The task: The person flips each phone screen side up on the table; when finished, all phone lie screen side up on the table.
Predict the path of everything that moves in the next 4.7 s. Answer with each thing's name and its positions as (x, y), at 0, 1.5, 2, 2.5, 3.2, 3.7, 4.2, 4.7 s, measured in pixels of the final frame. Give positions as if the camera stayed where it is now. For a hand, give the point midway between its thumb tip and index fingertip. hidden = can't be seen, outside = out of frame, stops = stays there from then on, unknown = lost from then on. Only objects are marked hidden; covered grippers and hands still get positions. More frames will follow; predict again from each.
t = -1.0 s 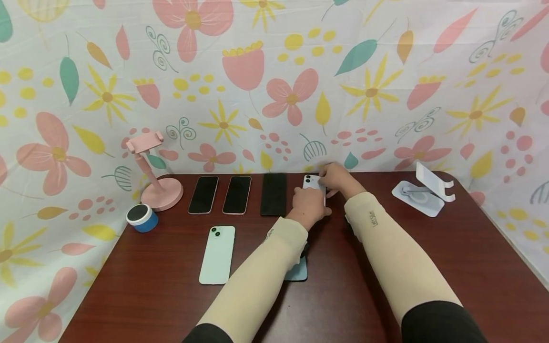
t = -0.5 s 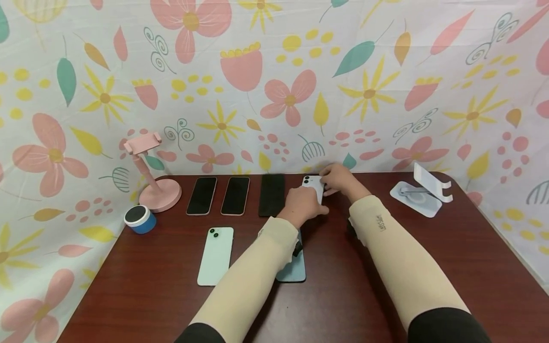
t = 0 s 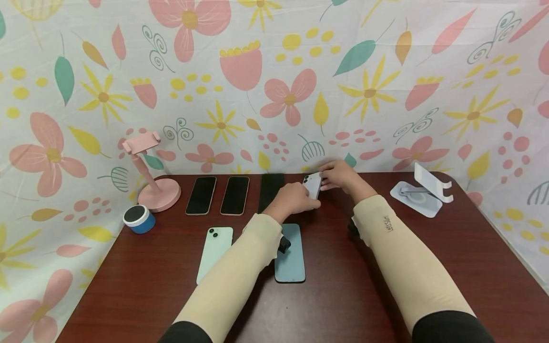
pale lavender phone: (312, 188) (303, 191) (303, 191) (304, 193) (305, 195) stops
left hand: (321, 206) (309, 192) (305, 193) (304, 196) (305, 202) (309, 199) (304, 196) (277, 193)
right hand: (328, 172) (317, 167) (317, 169) (318, 177) (318, 179) (317, 181) (319, 179) (310, 172)

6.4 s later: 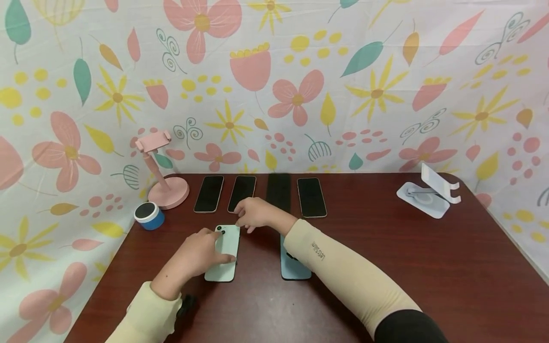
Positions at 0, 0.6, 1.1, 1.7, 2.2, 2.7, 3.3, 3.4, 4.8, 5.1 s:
mint green phone: (223, 252) (223, 249) (226, 245) (230, 243) (230, 241) (230, 239) (229, 237) (229, 238) (224, 237) (222, 238)
left hand: (237, 248) (236, 273) (241, 260) (244, 258) (245, 251) (245, 247) (244, 235) (244, 235) (230, 227) (226, 228)
right hand: (244, 219) (243, 224) (244, 224) (249, 221) (250, 217) (249, 213) (247, 208) (246, 208) (244, 210) (244, 213)

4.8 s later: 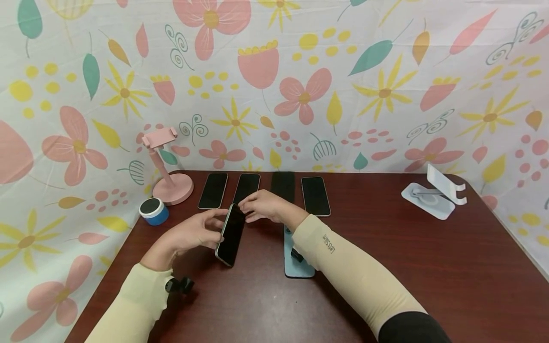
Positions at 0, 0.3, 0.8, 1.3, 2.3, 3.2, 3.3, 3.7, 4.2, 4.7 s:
light blue phone: (297, 257) (297, 257) (297, 257) (297, 257) (297, 257) (297, 257) (297, 257) (297, 257) (307, 249) (306, 248)
left hand: (235, 224) (230, 225) (231, 229) (230, 231) (246, 220) (303, 247) (306, 251) (312, 262) (315, 268) (320, 259)
right hand: (248, 207) (248, 210) (245, 215) (246, 218) (260, 205) (298, 213) (301, 215) (308, 218) (306, 223) (309, 224)

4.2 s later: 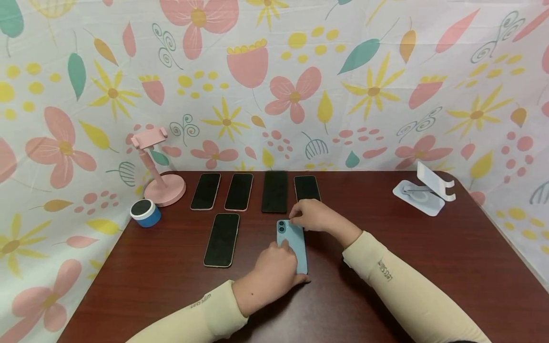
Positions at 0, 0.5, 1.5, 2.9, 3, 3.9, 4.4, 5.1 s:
light blue phone: (293, 247) (292, 246) (289, 243) (285, 240) stops
left hand: (307, 267) (312, 257) (310, 253) (298, 245) (297, 244) (292, 243) (291, 243) (283, 242)
right hand: (298, 222) (301, 223) (303, 218) (299, 211) (299, 211) (295, 209) (294, 211) (298, 209)

